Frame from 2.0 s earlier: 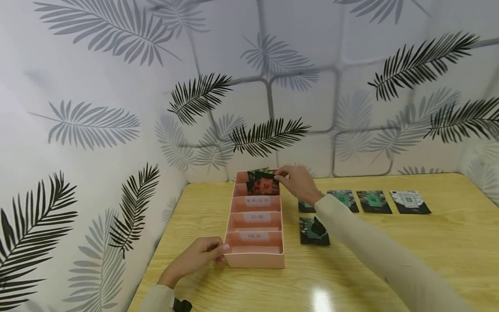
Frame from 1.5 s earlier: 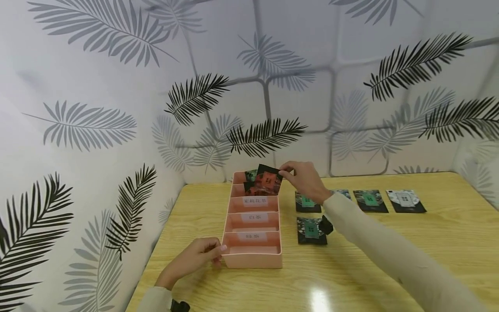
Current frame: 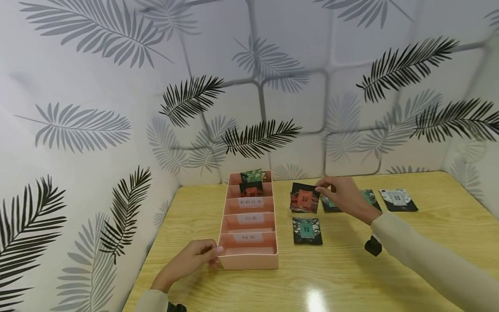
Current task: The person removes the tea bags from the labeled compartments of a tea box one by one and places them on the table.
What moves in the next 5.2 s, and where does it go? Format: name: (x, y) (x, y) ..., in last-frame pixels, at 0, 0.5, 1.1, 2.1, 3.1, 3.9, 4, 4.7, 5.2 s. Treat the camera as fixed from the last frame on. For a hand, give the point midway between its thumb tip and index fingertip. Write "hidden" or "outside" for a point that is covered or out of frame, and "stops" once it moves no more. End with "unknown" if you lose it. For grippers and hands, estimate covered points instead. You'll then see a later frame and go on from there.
red and black tea bag: (305, 198) (322, 206) (342, 222) (348, 231) (342, 229) stops
right hand: (311, 186) (324, 192) (339, 203) (344, 213) (334, 203) (300, 191) (295, 190) (271, 187) (260, 182)

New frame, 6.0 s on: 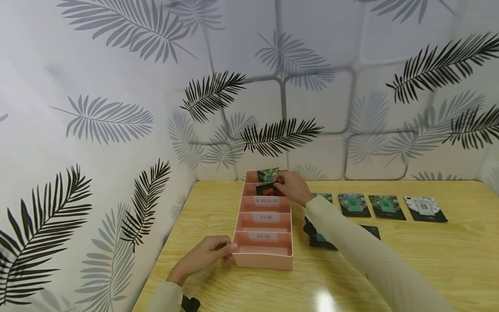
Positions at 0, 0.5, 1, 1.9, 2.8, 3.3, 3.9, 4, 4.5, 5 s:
red and black tea bag: (267, 190) (266, 190) (268, 187) (280, 180) (304, 185) (322, 192) (339, 203) (343, 205) (361, 213) (382, 225)
right hand: (273, 181) (272, 185) (274, 181) (290, 171) (312, 175) (329, 181) (345, 191) (348, 192) (366, 199) (385, 208)

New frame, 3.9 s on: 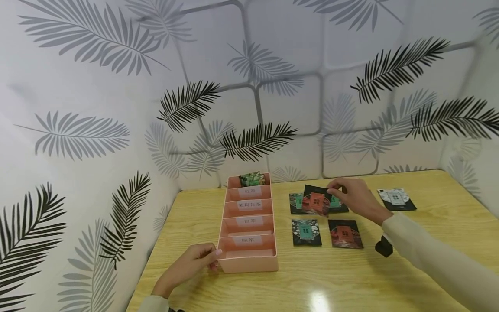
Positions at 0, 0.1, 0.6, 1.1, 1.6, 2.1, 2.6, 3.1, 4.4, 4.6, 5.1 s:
red and black tea bag: (317, 200) (320, 202) (337, 208) (356, 218) (373, 228) (383, 232) (382, 233) (378, 235) stops
right hand: (322, 188) (324, 189) (342, 194) (359, 201) (373, 208) (378, 212) (375, 213) (375, 211) (345, 194) (337, 193) (321, 189)

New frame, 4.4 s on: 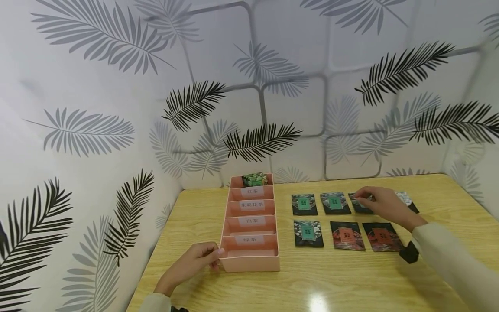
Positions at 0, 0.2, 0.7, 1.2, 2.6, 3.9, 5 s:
right hand: (348, 195) (340, 194) (323, 190) (304, 188) (263, 175) (261, 175) (267, 165)

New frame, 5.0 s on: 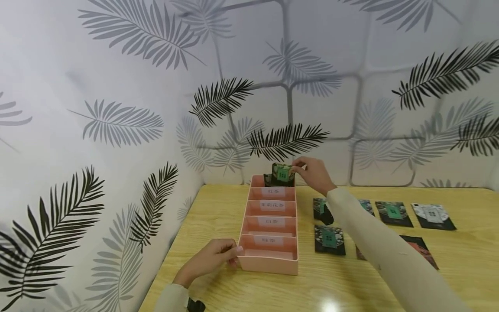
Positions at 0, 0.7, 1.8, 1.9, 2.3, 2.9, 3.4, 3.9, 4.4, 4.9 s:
green floral tea bag: (283, 173) (287, 172) (324, 194) (328, 196) (341, 202) (364, 209) (386, 217) (411, 225) (444, 238) (463, 250)
right hand: (289, 166) (296, 162) (330, 181) (333, 182) (345, 189) (367, 193) (388, 201) (409, 206) (435, 214) (452, 224)

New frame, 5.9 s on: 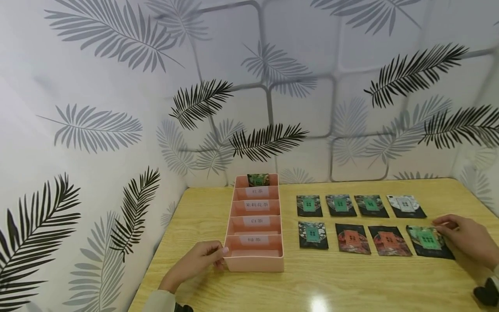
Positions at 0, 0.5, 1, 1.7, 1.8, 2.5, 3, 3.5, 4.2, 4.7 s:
right hand: (422, 219) (416, 211) (392, 202) (357, 190) (352, 189) (323, 183) (301, 179) (277, 172) (266, 173) (265, 173)

